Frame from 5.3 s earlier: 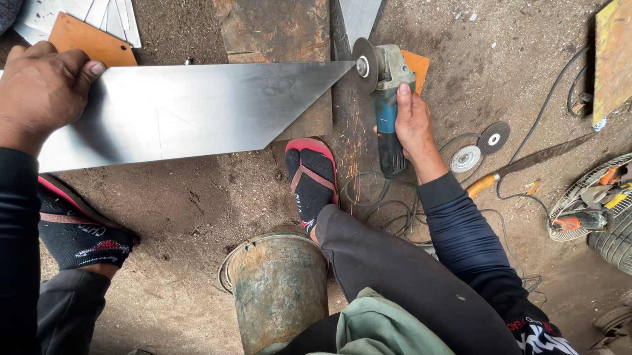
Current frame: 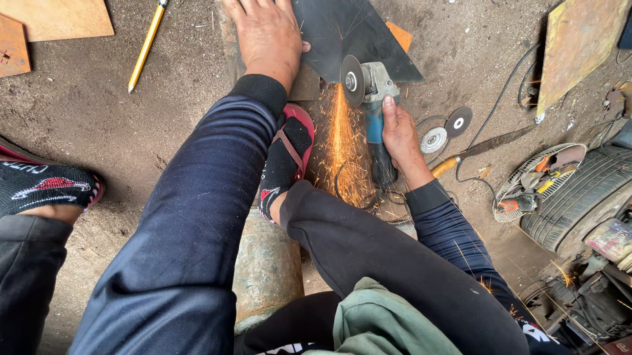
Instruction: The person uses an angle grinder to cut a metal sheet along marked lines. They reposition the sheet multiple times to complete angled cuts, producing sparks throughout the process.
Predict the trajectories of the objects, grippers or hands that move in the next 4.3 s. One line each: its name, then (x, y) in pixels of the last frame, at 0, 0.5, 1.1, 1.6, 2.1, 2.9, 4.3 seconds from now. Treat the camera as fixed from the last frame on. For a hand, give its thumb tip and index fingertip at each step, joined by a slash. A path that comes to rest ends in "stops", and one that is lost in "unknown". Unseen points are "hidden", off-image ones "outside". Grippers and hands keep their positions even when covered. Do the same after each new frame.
blue and grey angle grinder: (375, 116) (375, 114) (373, 111) (371, 111) (371, 110) (368, 108) (367, 106)
long metal sheet with marked lines: hidden hidden (337, 30) (334, 28) (327, 21) (318, 15) (318, 17)
right hand: (389, 98)/(377, 115) (390, 96)/(376, 116) (387, 92)/(374, 110) (384, 91)/(374, 110) (384, 88)/(375, 109) stops

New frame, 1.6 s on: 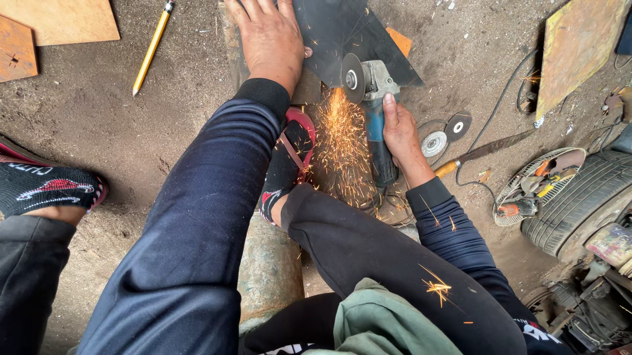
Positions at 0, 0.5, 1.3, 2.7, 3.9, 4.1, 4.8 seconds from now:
blue and grey angle grinder: (375, 115) (375, 114) (372, 113) (371, 111) (372, 106) (372, 100) (380, 137)
long metal sheet with marked lines: (341, 35) (334, 28) (325, 22) (325, 23) (324, 18) (324, 10) outside
left hand: (305, 47)/outside (305, 47)/outside (303, 49)/outside (306, 51)/outside (306, 43)/outside (305, 37)/outside (300, 32)/outside
right hand: (389, 96)/(377, 114) (389, 93)/(378, 113) (386, 92)/(375, 113) (385, 92)/(376, 113) (384, 86)/(379, 110) (386, 78)/(381, 104) (398, 115)/(378, 135)

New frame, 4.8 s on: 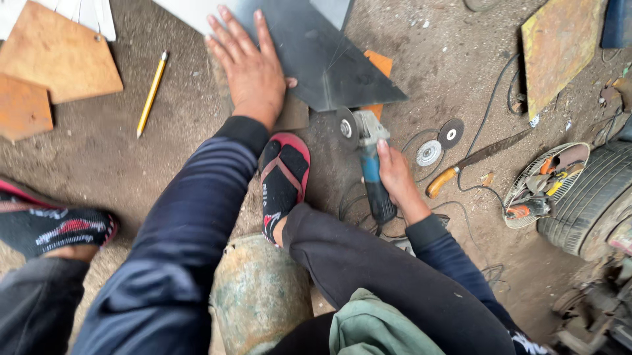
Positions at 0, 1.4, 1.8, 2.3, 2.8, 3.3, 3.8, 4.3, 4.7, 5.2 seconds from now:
blue and grey angle grinder: (370, 160) (452, 151) (450, 161) (406, 156) (404, 155) (390, 154) (376, 149) (362, 123) stops
long metal sheet with marked lines: (301, 41) hidden (335, 44) (336, 46) (337, 47) (304, 53) (312, 56) (333, 43) (331, 47) (328, 47)
right hand: (384, 140)/(370, 158) (494, 169)/(450, 142) (493, 177)/(444, 159) (448, 158)/(406, 140) (445, 150)/(402, 139) (426, 146)/(384, 141) (399, 139)/(372, 138) (374, 111)/(374, 123) (373, 109)/(365, 121) (372, 109)/(366, 122)

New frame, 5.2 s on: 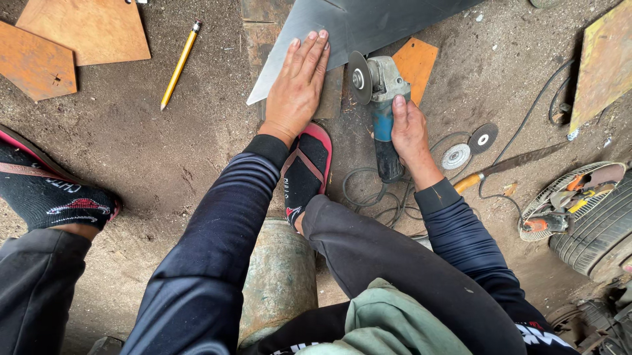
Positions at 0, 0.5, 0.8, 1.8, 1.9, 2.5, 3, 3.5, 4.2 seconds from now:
blue and grey angle grinder: (385, 112) (385, 109) (386, 107) (386, 102) (386, 101) (385, 101) (386, 101) (384, 97) (386, 94)
long metal sheet with marked lines: (360, 22) (367, 19) (370, 13) (390, 0) outside outside outside outside outside
right hand: (399, 97)/(389, 111) (400, 90)/(392, 108) (403, 91)/(388, 106) (403, 82)/(386, 98) (404, 83)/(387, 98) (402, 78)/(385, 94) (404, 80)/(387, 100) (403, 78)/(385, 94) (401, 73)/(386, 90)

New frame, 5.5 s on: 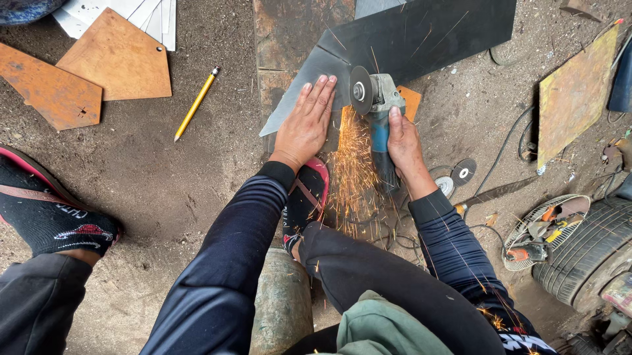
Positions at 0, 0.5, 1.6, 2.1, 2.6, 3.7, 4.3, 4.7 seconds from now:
blue and grey angle grinder: (380, 126) (379, 124) (379, 122) (378, 123) (376, 123) (385, 168) (390, 174) (394, 175)
long metal sheet with marked lines: (405, 41) (406, 39) (405, 40) (405, 39) (405, 42) (426, 52) stops
small pointed metal piece: hidden hidden hidden hidden hidden (301, 89) outside outside
left hand: (326, 115)/(332, 85) (324, 117)/(330, 86) (325, 117)/(331, 87) (325, 118)/(331, 87) (323, 120)/(330, 88) (235, 113)/(236, 113) outside outside
right hand: (395, 108)/(379, 123) (393, 107)/(376, 121) (393, 103)/(377, 120) (391, 104)/(379, 123) (389, 102)/(377, 121) (413, 155)/(384, 158) (418, 161)/(388, 163) (421, 163)/(391, 165)

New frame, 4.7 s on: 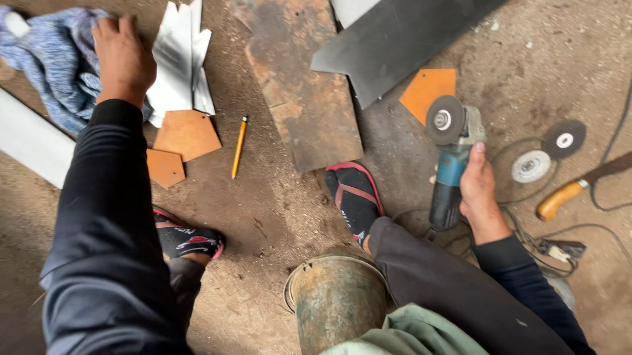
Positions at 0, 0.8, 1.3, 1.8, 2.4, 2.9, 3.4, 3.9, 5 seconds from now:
blue and grey angle grinder: (452, 164) (466, 154) (422, 149) (421, 154) (424, 150) (426, 149) (427, 147) (427, 141) (426, 135)
long metal sheet with marked lines: (405, 35) (404, 37) (338, 96) (342, 105) (347, 113) (348, 114) (347, 114) (350, 110) (351, 105)
left hand: (156, 29)/outside (358, 12)/(347, 16) (291, 125)/(284, 130) (307, 128)/(278, 134) (315, 126)/(283, 129) (317, 125)/(289, 131) stops
right hand: (483, 143)/(448, 152) (506, 135)/(462, 140) (438, 132)/(431, 141) (430, 137)/(435, 149) (435, 134)/(433, 148) (434, 132)/(435, 145) (434, 129)/(441, 146) (435, 124)/(440, 139) (435, 119)/(435, 137)

